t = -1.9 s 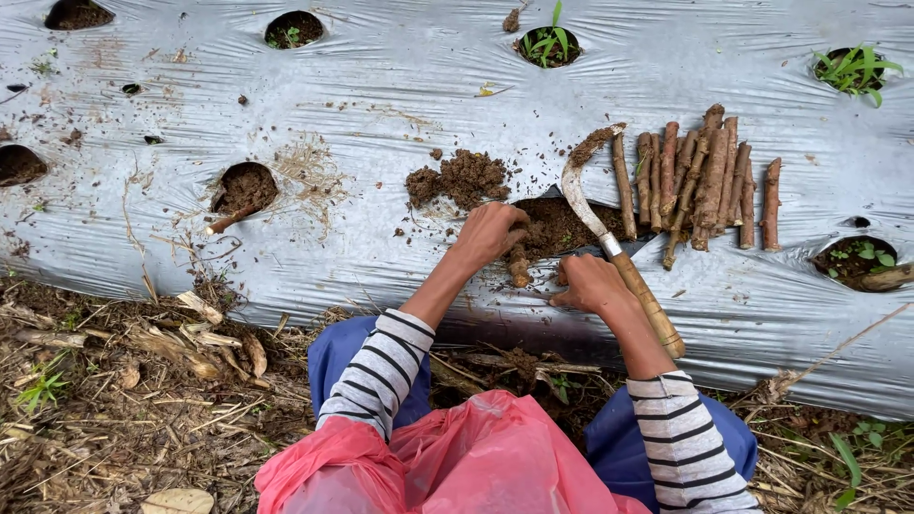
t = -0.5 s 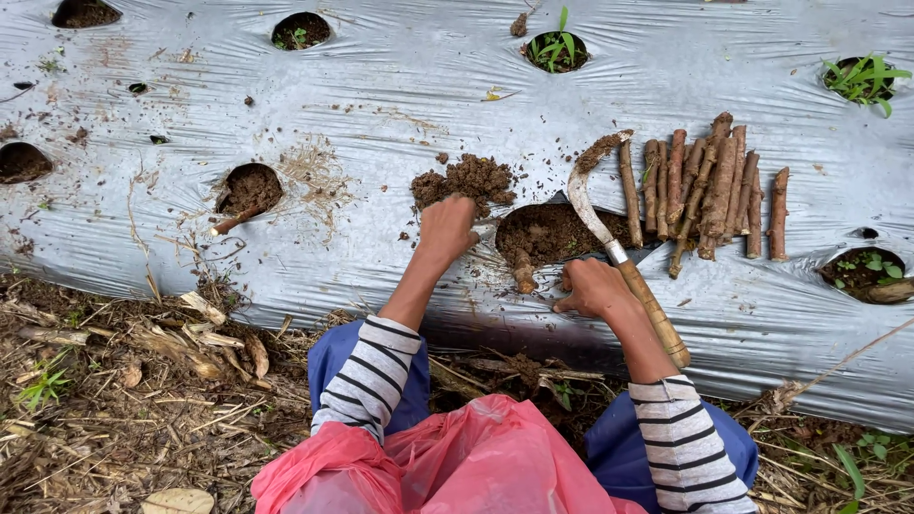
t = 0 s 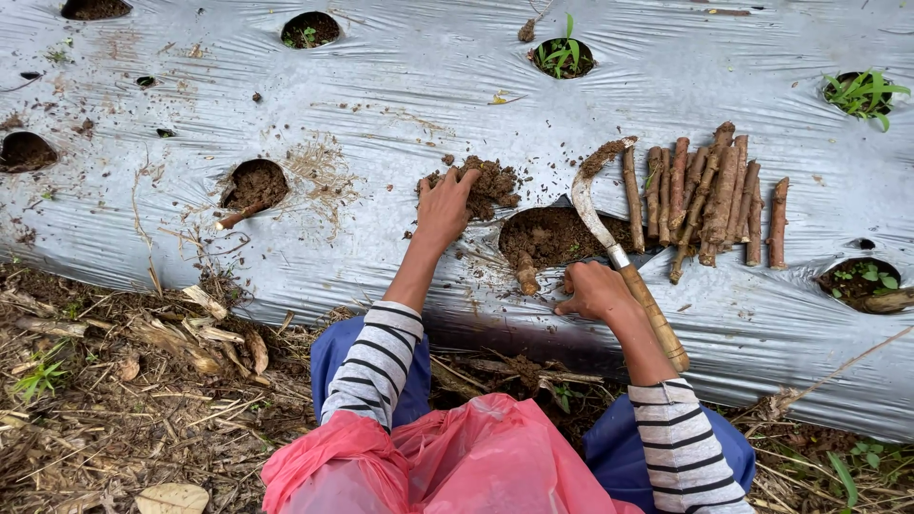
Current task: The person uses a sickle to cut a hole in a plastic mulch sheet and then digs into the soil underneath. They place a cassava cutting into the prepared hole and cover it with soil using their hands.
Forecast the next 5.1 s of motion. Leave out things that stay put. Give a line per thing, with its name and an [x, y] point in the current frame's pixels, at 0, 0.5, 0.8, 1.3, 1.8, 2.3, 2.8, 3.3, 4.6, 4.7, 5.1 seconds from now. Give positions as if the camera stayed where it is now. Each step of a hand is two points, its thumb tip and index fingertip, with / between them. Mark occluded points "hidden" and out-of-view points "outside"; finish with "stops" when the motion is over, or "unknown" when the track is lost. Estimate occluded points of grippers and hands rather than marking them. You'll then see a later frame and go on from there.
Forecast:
left hand: [459, 205]/[472, 172] [453, 220]/[458, 206] [495, 250]/[511, 232] [543, 244]/[560, 236] [511, 242]/[521, 228] [522, 235]/[541, 221] [514, 247]/[519, 249] [503, 224]/[518, 187] [439, 207]/[439, 168] [443, 209]/[442, 166] [462, 234]/[472, 218]

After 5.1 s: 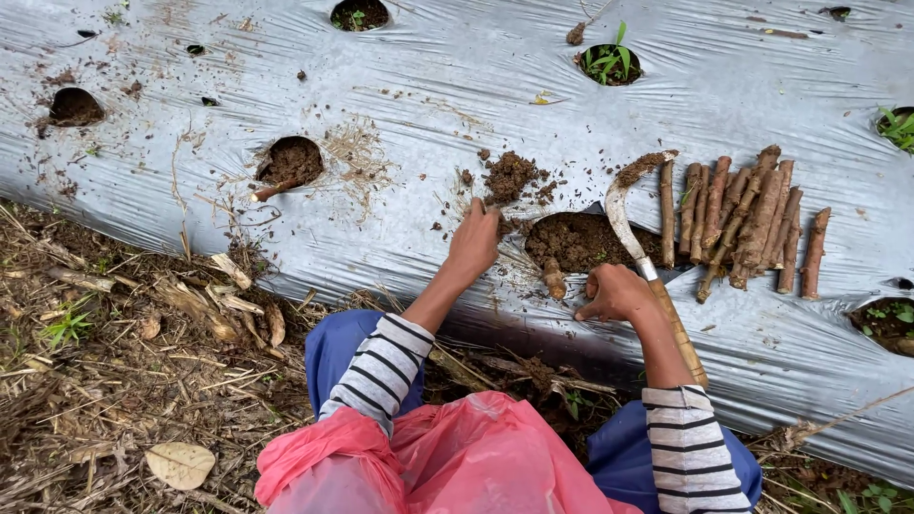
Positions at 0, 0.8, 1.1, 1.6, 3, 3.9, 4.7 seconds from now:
pile of loose brown soil: [508, 178] [506, 181] [512, 179] [522, 181] [529, 178] [543, 199] [568, 234]
left hand: [484, 231]/[495, 216] [563, 248]/[568, 226] [523, 200]/[521, 199] [520, 209]/[521, 189] [528, 178]/[517, 159] [529, 184]/[524, 163] [481, 220]/[468, 213]

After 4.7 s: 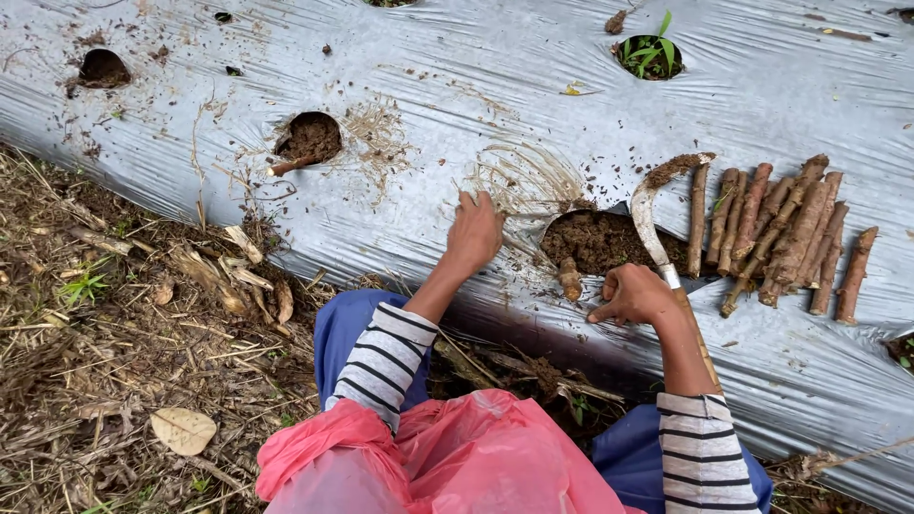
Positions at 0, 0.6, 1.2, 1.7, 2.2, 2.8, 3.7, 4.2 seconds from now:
pile of loose brown soil: [583, 233] [583, 233] [583, 233] [609, 240] [593, 239] [597, 237] [586, 236] [611, 240]
left hand: [500, 214]/[488, 205] [546, 265]/[550, 242] [568, 238]/[580, 203] [600, 250]/[610, 240] [563, 242]/[573, 236] [568, 242]/[575, 252] [560, 239]/[563, 239] [586, 245]/[602, 237]
right hand: [591, 324]/[610, 304] [594, 325]/[612, 304] [595, 324]/[612, 304] [589, 323]/[610, 301] [590, 321]/[609, 303] [592, 319]/[611, 301] [592, 258]/[592, 255] [632, 280]/[635, 275]

